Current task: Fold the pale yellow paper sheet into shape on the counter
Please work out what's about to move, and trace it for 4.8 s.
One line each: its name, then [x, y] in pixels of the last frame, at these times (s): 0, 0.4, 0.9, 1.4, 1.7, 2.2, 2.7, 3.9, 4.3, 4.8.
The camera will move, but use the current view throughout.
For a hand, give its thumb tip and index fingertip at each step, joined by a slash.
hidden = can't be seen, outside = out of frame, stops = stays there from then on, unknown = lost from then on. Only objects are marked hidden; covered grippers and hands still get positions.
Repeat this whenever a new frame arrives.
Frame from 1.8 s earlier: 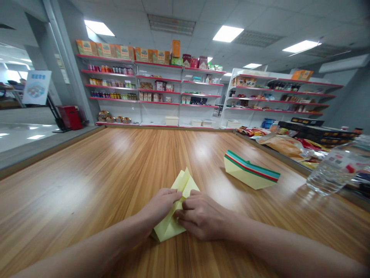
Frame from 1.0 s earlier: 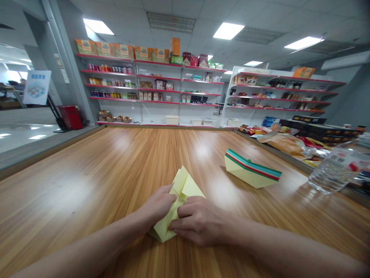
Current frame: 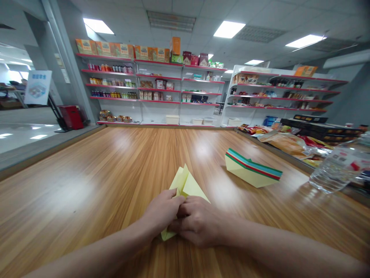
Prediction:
pale yellow folded paper: [182, 198] [183, 197] [184, 198] [185, 200] [186, 204] [187, 204] [187, 203] [189, 201] [190, 201] [186, 206]
left hand: [183, 199]/[188, 205] [183, 200]/[184, 206] [182, 196]/[184, 201] [183, 194]/[184, 207] [184, 194]/[185, 210] [185, 194]/[180, 209] [182, 209]/[193, 210] [182, 193]/[183, 207] stops
right hand: [177, 231]/[173, 233] [183, 226]/[179, 227] [183, 234]/[176, 234] [193, 214]/[190, 215] [195, 209]/[193, 211] [194, 198]/[193, 203] [191, 201]/[188, 203] [180, 242]/[172, 238] [181, 247]/[171, 243] [191, 208]/[190, 208]

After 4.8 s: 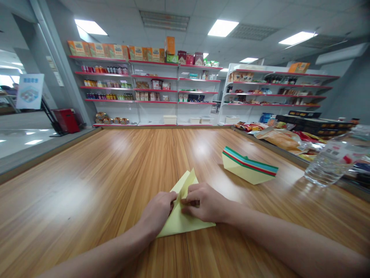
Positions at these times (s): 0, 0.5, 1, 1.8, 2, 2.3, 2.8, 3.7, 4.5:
pale yellow folded paper: [182, 207] [184, 206] [189, 206] [190, 207] stops
left hand: [177, 196]/[180, 209] [181, 195]/[180, 215] [188, 200]/[184, 218] [178, 215]/[192, 202] [177, 218]/[195, 204] [177, 218]/[193, 202] [176, 219]/[192, 202] [181, 210]/[187, 195] [184, 212]/[188, 197]
right hand: [186, 209]/[186, 209] [194, 209]/[191, 209] [201, 215]/[202, 212] [200, 189]/[203, 193] [201, 186]/[206, 191] [201, 185]/[206, 190] [202, 183]/[206, 189] [201, 188]/[207, 193] [200, 194]/[203, 184]

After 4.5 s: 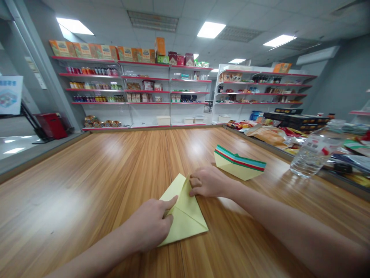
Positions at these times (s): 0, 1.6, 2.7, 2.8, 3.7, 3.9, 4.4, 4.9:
pale yellow folded paper: [181, 211] [179, 212] [170, 206] [169, 206] [174, 205] [172, 208] [171, 200] [165, 200]
left hand: [173, 214]/[178, 198] [164, 220]/[170, 211] [163, 218]/[165, 225] [162, 218]/[164, 225] unknown
right hand: [190, 194]/[194, 184] [198, 170]/[202, 177] [169, 234]/[170, 236] [167, 238]/[167, 239] [173, 235]/[169, 239] [182, 214]/[182, 216] [181, 210]/[184, 211] [173, 205]/[168, 200]

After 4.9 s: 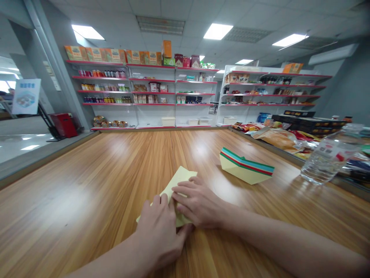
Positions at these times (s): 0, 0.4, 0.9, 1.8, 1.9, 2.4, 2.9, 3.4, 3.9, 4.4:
pale yellow folded paper: [173, 199] [178, 205] [180, 216] [177, 212] [176, 212] [177, 209] [175, 190] [177, 195] stops
left hand: [189, 218]/[178, 202] [175, 203]/[176, 193] [176, 212]/[179, 199] [175, 237]/[177, 214] [175, 237]/[176, 215] [167, 219]/[153, 202] [157, 193]/[156, 201] [162, 199]/[165, 205] [157, 216]/[167, 214] [165, 220]/[171, 221]
right hand: [181, 205]/[176, 200] [182, 206]/[183, 200] [179, 215]/[184, 201] [179, 216]/[178, 198] [180, 217]/[179, 198] [185, 209]/[184, 194] [180, 209]/[175, 201] [182, 214]/[173, 208] [182, 220]/[175, 212] [175, 223]/[175, 221]

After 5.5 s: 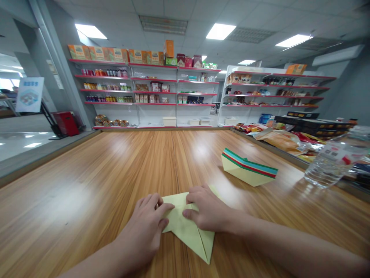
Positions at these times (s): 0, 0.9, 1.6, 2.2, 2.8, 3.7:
pale yellow folded paper: [186, 219] [188, 206] [174, 177] [167, 186] [172, 204] [171, 201]
left hand: [165, 218]/[175, 212] [160, 195]/[159, 203] [156, 197]/[150, 182] [173, 207]/[176, 198] [179, 214]/[183, 205] [180, 213]/[182, 201]
right hand: [185, 214]/[188, 208] [190, 190]/[203, 203] [184, 200]/[192, 200] [179, 207]/[187, 211] [184, 191]/[178, 199] [184, 195]/[190, 224]

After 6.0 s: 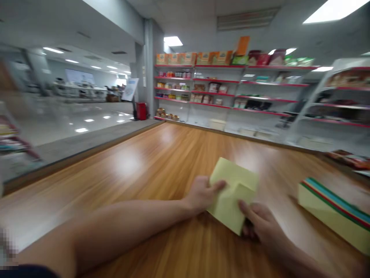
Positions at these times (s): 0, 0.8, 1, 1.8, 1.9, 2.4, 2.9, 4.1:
pale yellow folded paper: [233, 195] [251, 177] [254, 175] [245, 168] [242, 165] [246, 175] [242, 174] [239, 170]
left hand: [227, 182]/[225, 192] [242, 175]/[234, 161] [271, 201]/[254, 185] [243, 170]/[242, 194] [242, 171]/[237, 198] [234, 170]/[231, 187] [226, 164]/[227, 184] [231, 167]/[234, 171]
right hand: [236, 205]/[239, 232] [248, 186]/[242, 202] unknown

